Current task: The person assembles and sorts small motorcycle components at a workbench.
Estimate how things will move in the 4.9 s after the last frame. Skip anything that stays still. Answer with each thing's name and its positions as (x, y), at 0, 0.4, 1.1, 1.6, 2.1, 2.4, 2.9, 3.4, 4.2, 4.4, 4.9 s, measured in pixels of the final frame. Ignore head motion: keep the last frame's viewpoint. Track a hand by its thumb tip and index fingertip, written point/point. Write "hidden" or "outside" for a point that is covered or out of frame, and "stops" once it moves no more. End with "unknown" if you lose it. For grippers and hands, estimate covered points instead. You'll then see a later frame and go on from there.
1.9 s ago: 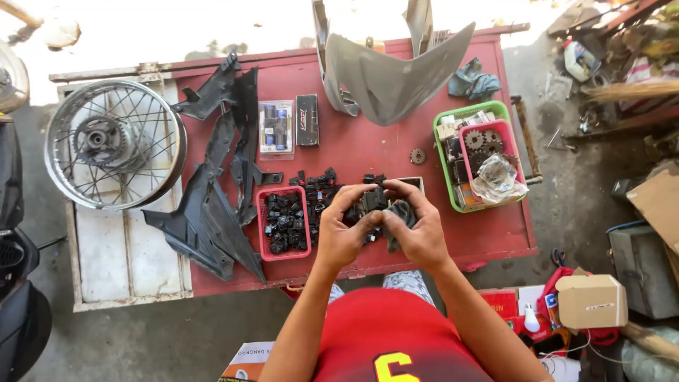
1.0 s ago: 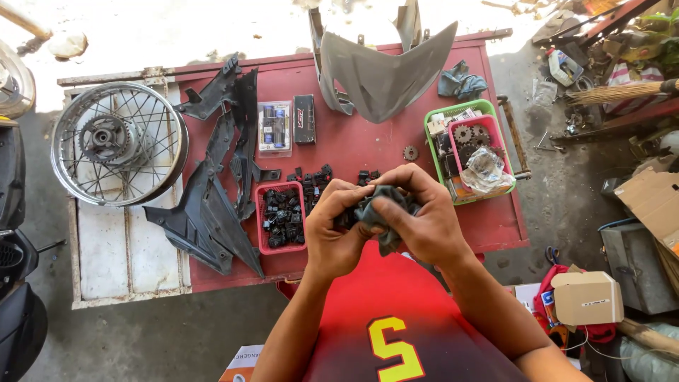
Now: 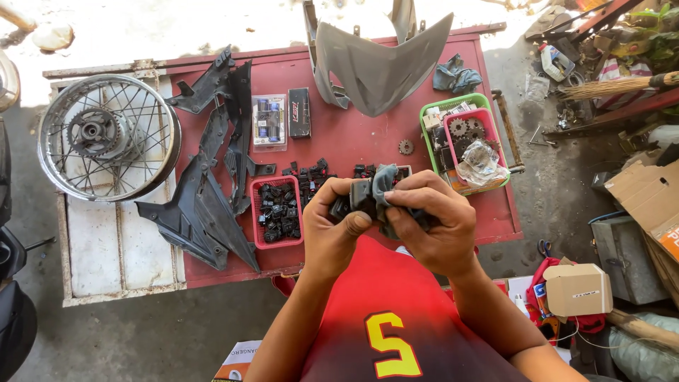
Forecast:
dark grey cleaning rag: (390, 197) (412, 204) (408, 214) (412, 218) (412, 214) (413, 210) (416, 208) (417, 205) (418, 205) (419, 211) (410, 217)
black plastic switch: (361, 196) (361, 199) (362, 200) (364, 204) (370, 203) (372, 208) (374, 207) (369, 208) (360, 199) (354, 192) (361, 191)
left hand: (365, 218)/(364, 188) (356, 221)/(364, 196) (375, 227)/(355, 192) (381, 229)/(358, 195) (383, 218)/(362, 193) (388, 226)/(368, 195) (388, 227)/(370, 194) (384, 235)/(364, 198) (350, 219)/(351, 174) (339, 197)/(349, 167) (342, 201)/(357, 179)
right hand: (391, 207)/(391, 196) (394, 201)/(411, 197) (378, 214)/(389, 195) (384, 210)/(392, 200) (389, 211)/(398, 195) (394, 210)/(397, 193) (400, 207)/(400, 190) (387, 213)/(400, 195) (393, 213)/(398, 196) (405, 200)/(407, 185) (390, 208)/(393, 194)

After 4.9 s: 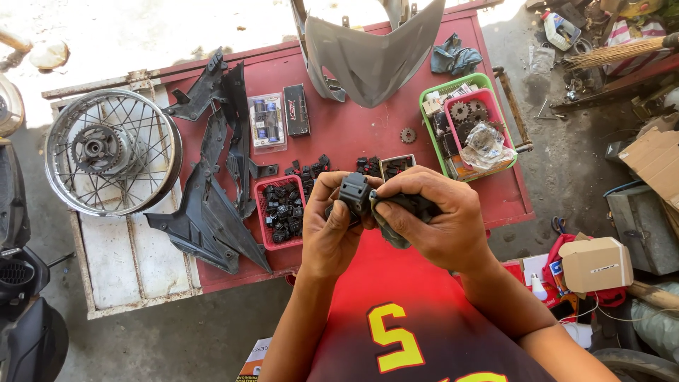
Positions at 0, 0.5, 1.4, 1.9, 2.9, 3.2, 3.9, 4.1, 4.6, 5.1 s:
dark grey cleaning rag: (403, 215) (405, 212) (405, 215) (412, 214) (401, 216) (400, 216) (398, 220) (389, 215) (398, 215) (402, 210)
black plastic switch: (354, 192) (362, 191) (361, 200) (360, 201) (357, 196) (358, 195) (362, 200) (355, 197) (369, 202) (355, 182)
left hand: (335, 203)/(350, 179) (353, 210)/(352, 178) (362, 225)/(360, 172) (355, 221)/(358, 179) (368, 213)/(357, 174) (343, 206)/(349, 177) (355, 208)/(355, 189) (340, 200)/(347, 182) (371, 209)/(364, 192) (337, 187)/(336, 189)
right hand: (383, 207)/(385, 194) (387, 199)/(388, 191) (381, 210)/(386, 193) (387, 207)/(388, 195) (375, 210)/(379, 201) (373, 207)/(381, 197) (380, 211)/(384, 202) (373, 207)/(375, 187) (390, 200)/(389, 189) (389, 193)/(393, 183)

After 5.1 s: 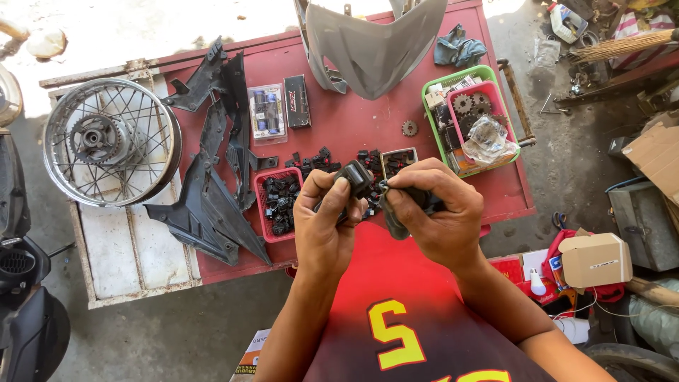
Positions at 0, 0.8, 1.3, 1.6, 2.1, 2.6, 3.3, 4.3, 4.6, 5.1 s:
dark grey cleaning rag: (404, 208) (388, 207) (364, 201) (327, 212) (309, 213) (323, 194) (388, 201) (393, 208) (392, 201) (387, 207)
black plastic switch: (356, 178) (367, 182) (340, 178) (302, 198) (296, 203) (280, 181) (363, 188) (365, 193) (362, 192) (354, 194)
left hand: (338, 184)/(337, 186) (364, 193)/(358, 188) (339, 186)/(333, 179) (302, 201)/(302, 198) (291, 198)/(291, 205) (289, 190)/(276, 174) (367, 204)/(360, 174) (368, 203)/(363, 187) (366, 201)/(355, 181) (363, 208)/(349, 184)
right hand: (392, 190)/(396, 180) (392, 179)/(382, 171) (356, 177)/(350, 167) (311, 193)/(311, 192) (296, 194)/(299, 191) (324, 178)/(319, 167) (387, 195)/(385, 180) (384, 195)/(381, 187) (381, 187)/(379, 179) (386, 193)/(380, 178)

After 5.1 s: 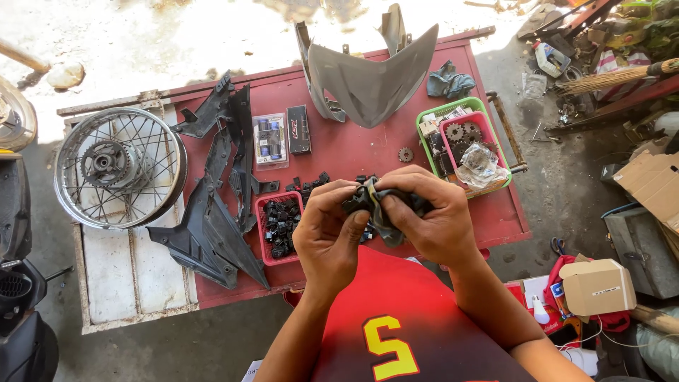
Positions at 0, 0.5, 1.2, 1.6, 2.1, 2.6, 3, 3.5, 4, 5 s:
dark grey cleaning rag: (389, 212) (398, 216) (401, 214) (397, 224) (395, 213) (397, 214) (399, 216) (404, 225) (410, 218) (404, 224)
black plastic switch: (358, 199) (360, 210) (364, 210) (363, 214) (360, 206) (366, 216) (369, 214) (367, 210) (365, 213) (362, 215)
left hand: (366, 212)/(353, 190) (360, 215)/(356, 199) (375, 224)/(342, 185) (372, 233)/(349, 197) (374, 228)/(352, 189) (381, 232)/(362, 200) (375, 228)/(365, 198) (379, 228)/(360, 190) (374, 235)/(361, 193) (359, 229)/(361, 195)
right hand: (388, 199)/(382, 185) (387, 215)/(384, 203) (401, 202)/(397, 193) (390, 216)/(391, 201) (390, 199)/(392, 188) (386, 204)/(382, 192) (388, 206)/(386, 200) (392, 201)/(388, 195) (385, 213)/(388, 200) (407, 195)/(402, 187)

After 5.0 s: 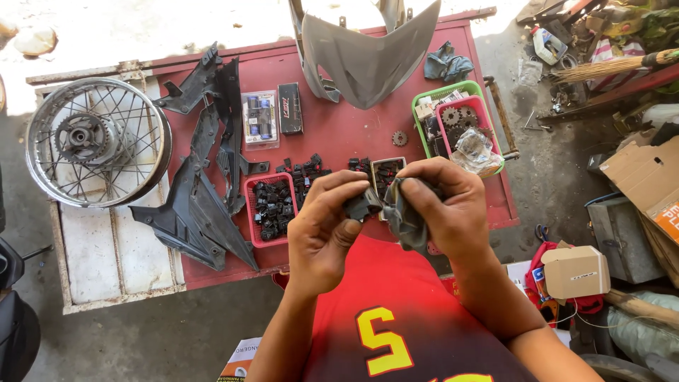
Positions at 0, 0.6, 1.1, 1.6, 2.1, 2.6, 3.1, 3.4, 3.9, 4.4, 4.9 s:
dark grey cleaning rag: (406, 213) (398, 226) (399, 220) (411, 204) (410, 219) (406, 216) (403, 215) (406, 205) (385, 209) (305, 229) (304, 226)
black plastic switch: (364, 205) (359, 197) (364, 197) (378, 206) (364, 201) (363, 205) (365, 206) (374, 208) (353, 196) (277, 215) (271, 209)
left hand: (361, 220)/(363, 183) (369, 218)/(349, 169) (374, 213)/(358, 174) (384, 228)/(368, 184) (362, 217)/(360, 180) (360, 214)/(362, 184) (356, 212)/(368, 186) (369, 220)/(366, 179) (352, 212)/(343, 175) (280, 219)/(270, 211) (274, 209)/(267, 204)
right hand: (410, 182)/(405, 175) (385, 208)/(384, 197) (386, 200)/(387, 197) (398, 177)/(397, 173) (395, 208)/(393, 194) (386, 209)/(388, 199) (386, 197)/(388, 189) (394, 184)/(397, 177) (373, 188)/(370, 179) (292, 213)/(289, 211) (302, 211)/(298, 212)

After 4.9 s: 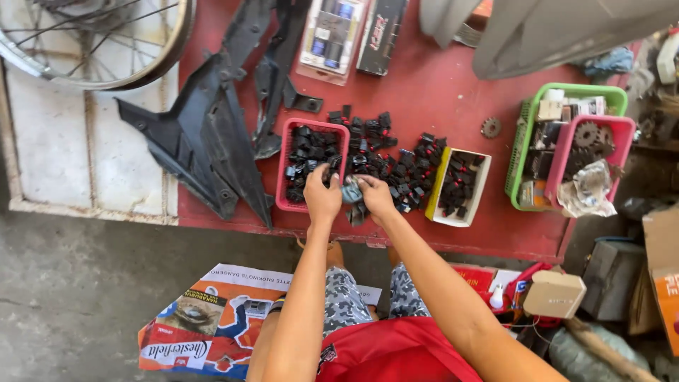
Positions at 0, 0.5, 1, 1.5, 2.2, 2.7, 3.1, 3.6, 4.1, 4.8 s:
dark grey cleaning rag: (354, 197) (385, 211) (392, 200) (471, 216) outside outside outside outside outside outside
black switch with red button: hidden hidden (379, 194) (454, 220) outside outside outside (589, 366) (610, 371) (604, 354)
left hand: (334, 174)/(326, 164) (374, 202)/(370, 194) (386, 194)/(384, 192) (456, 228)/(460, 212) (569, 380)/(575, 381) outside outside (582, 377)/(583, 357) outside/(609, 369) (602, 379)/(599, 349)
right hand: (358, 179)/(351, 177) (386, 203)/(392, 195) (387, 198)/(392, 188) (485, 212)/(489, 180) outside/(610, 379) outside (605, 373)/(581, 359) outside/(611, 377) outside/(648, 380) outside

